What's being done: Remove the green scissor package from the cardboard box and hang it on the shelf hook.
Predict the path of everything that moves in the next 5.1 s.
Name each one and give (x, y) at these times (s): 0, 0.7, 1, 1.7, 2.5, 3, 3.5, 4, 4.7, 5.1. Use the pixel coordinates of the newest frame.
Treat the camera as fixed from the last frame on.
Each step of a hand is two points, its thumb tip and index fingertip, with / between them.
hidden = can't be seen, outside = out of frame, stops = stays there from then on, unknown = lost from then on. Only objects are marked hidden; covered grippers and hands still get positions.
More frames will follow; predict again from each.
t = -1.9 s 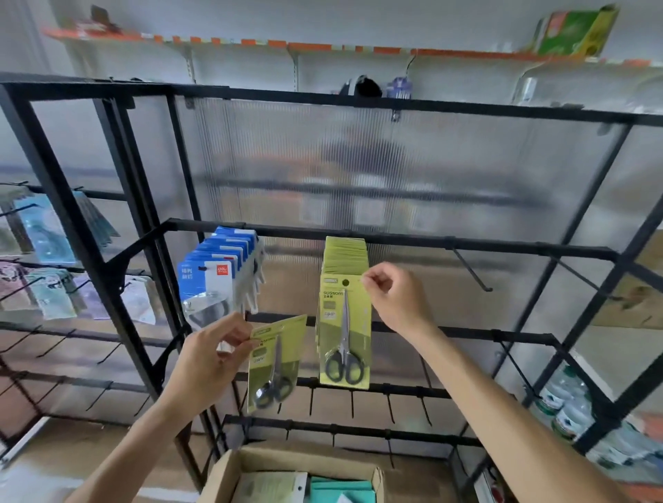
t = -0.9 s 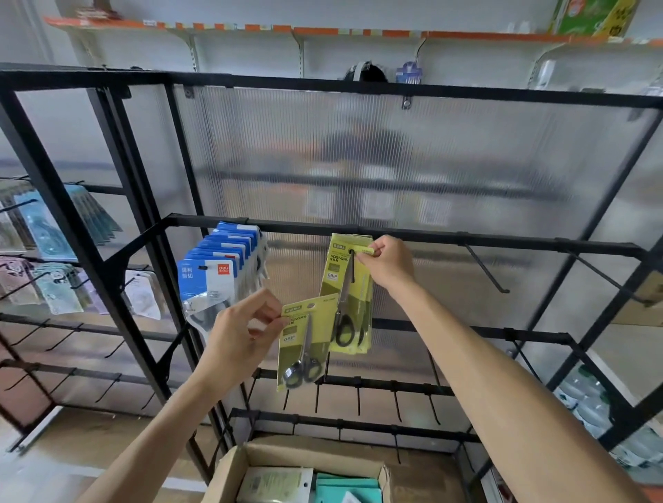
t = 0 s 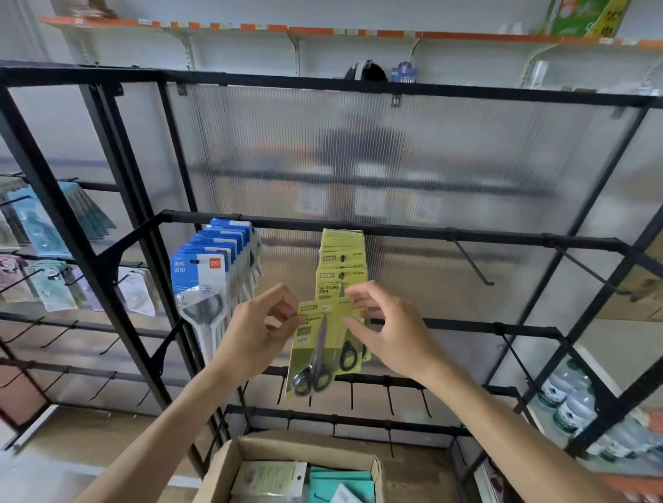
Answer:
green scissor package: (319, 345) (338, 327) (339, 326) (342, 306) (343, 318) stops
white and blue package of dark-handled scissors: (345, 496) (345, 496) (345, 496) (345, 496) (345, 496) (345, 496) (345, 496) (345, 496) (291, 486) (266, 477)
left hand: (300, 320)/(297, 317) (299, 320)/(301, 287) (296, 326)/(300, 292) (312, 327)/(319, 294) (292, 375)/(300, 339) outside outside outside outside (263, 477)/(269, 469)
right hand: (344, 320)/(346, 294) (358, 278)/(358, 277) (357, 272)/(357, 271) (349, 284)/(362, 263) (325, 373)/(334, 347) outside/(321, 491) outside outside outside (338, 496)/(335, 493)

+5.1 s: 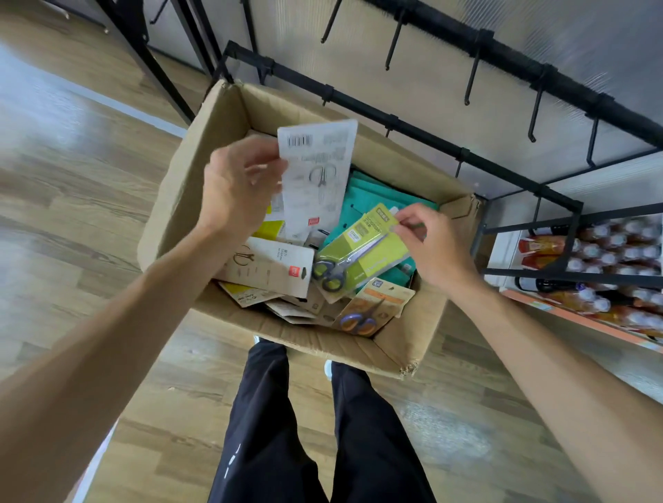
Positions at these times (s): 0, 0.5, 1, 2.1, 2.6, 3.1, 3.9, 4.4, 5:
green scissor package: (359, 252) (353, 262) (376, 220) (350, 265) (343, 281) (340, 280) hidden hidden hidden
green scissor package: (289, 164) (289, 164) (289, 164) (289, 164) (284, 158) (282, 154) (194, 121) hidden hidden
white and blue package of dark-handled scissors: (314, 178) (261, 258) (260, 244) stops
left hand: (280, 162)/(292, 153) (274, 291)/(278, 289) (272, 262)/(279, 247) (327, 206)/(327, 180) (338, 197)/(329, 166) (312, 174)/(312, 176) unknown
right hand: (396, 225)/(392, 219) (395, 245)/(387, 228) (429, 201)/(421, 186) (383, 233)/(372, 224) (378, 256)/(369, 252) (366, 260)/(367, 263) unknown

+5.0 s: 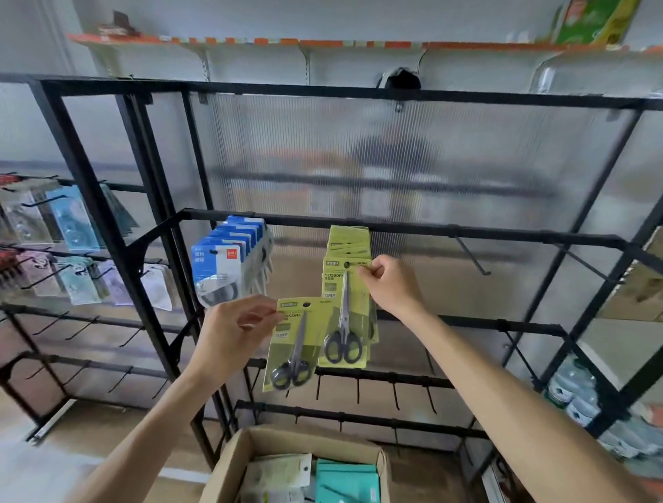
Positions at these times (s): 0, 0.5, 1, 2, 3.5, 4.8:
green scissor package: (297, 343) (301, 332) (330, 330) (347, 311) hidden hidden
green scissor package: (278, 472) (278, 472) (278, 472) (278, 472) (274, 469) (230, 480)
left hand: (280, 320)/(284, 312) (282, 309)/(286, 300) (299, 304)/(301, 279) (307, 310)/(313, 276) (287, 491)/(295, 474) (218, 473)/(222, 480)
right hand: (357, 265)/(368, 277) (345, 310)/(347, 293) (358, 288)/(355, 292) (345, 287)/(366, 276) outside/(322, 492) outside

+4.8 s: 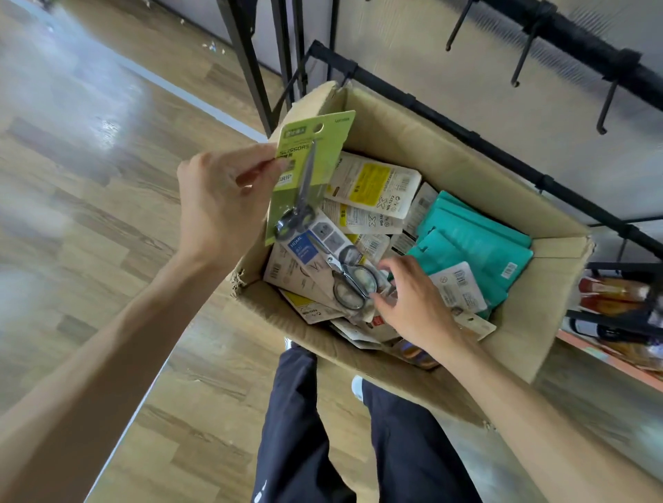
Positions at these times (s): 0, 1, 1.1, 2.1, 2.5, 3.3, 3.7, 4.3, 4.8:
green scissor package: (307, 176) (286, 198) (283, 203) hidden hidden hidden hidden hidden hidden
white and blue package of dark-handled scissors: (334, 259) (352, 275) (350, 280) hidden hidden hidden hidden hidden hidden
left hand: (283, 154)/(289, 169) (260, 182)/(254, 186) (256, 186)/(250, 197) unknown
right hand: (371, 293)/(379, 268) (342, 242)/(349, 233) (343, 243)/(346, 237) unknown

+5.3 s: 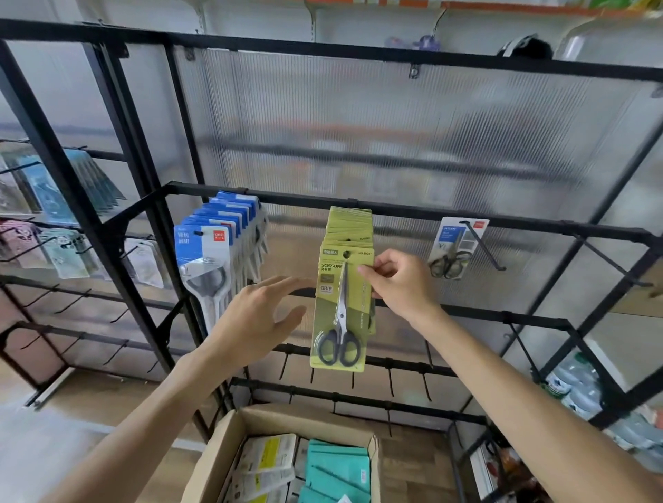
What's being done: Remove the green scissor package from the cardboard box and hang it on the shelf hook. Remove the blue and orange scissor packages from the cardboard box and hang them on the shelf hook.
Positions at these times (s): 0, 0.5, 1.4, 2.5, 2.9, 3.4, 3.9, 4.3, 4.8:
green scissor package: (342, 308) (337, 295) (339, 306) hidden hidden hidden hidden (336, 300) (336, 300)
white and blue package of blue-handled scissors: outside outside outside outside outside outside outside (233, 492) (281, 469)
small orange scissor package: outside outside outside outside outside outside outside (316, 498) (360, 452)
left hand: (304, 306)/(315, 276) (319, 301)/(331, 271) (317, 319)/(329, 284) outside outside outside/(269, 500) outside (222, 471)/(227, 461) (271, 447)/(276, 440)
right hand: (358, 267)/(369, 272) (353, 257)/(366, 262) (347, 296)/(373, 274) outside outside outside outside (328, 476)/(328, 476) (380, 427)/(378, 427)

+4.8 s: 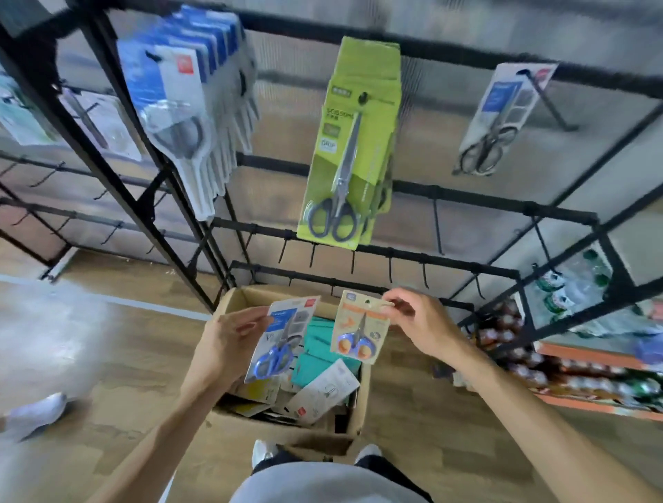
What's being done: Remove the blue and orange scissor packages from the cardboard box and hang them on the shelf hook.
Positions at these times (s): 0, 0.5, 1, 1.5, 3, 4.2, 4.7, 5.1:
white and blue package of blue-handled scissors: (282, 338) (390, 330) (458, 318) (503, 324) (526, 276) (555, 208) (516, 152) (515, 117)
small orange scissor package: (360, 327) (479, 321) (558, 314) (578, 316) (536, 236) stops
left hand: (270, 319)/(276, 314) (366, 310)/(371, 301) (425, 294)/(430, 288) (465, 300)/(477, 303) (487, 266)/(507, 255) (485, 182)/(498, 132) (507, 156)/(538, 107) (478, 167)/(495, 120)
right hand: (383, 306)/(381, 307) (502, 298)/(498, 294) (578, 292)/(572, 291) (593, 287)/(585, 284) (568, 299)/(570, 293) (607, 143)/(606, 137) (575, 84)/(567, 89) (541, 91)/(550, 105)

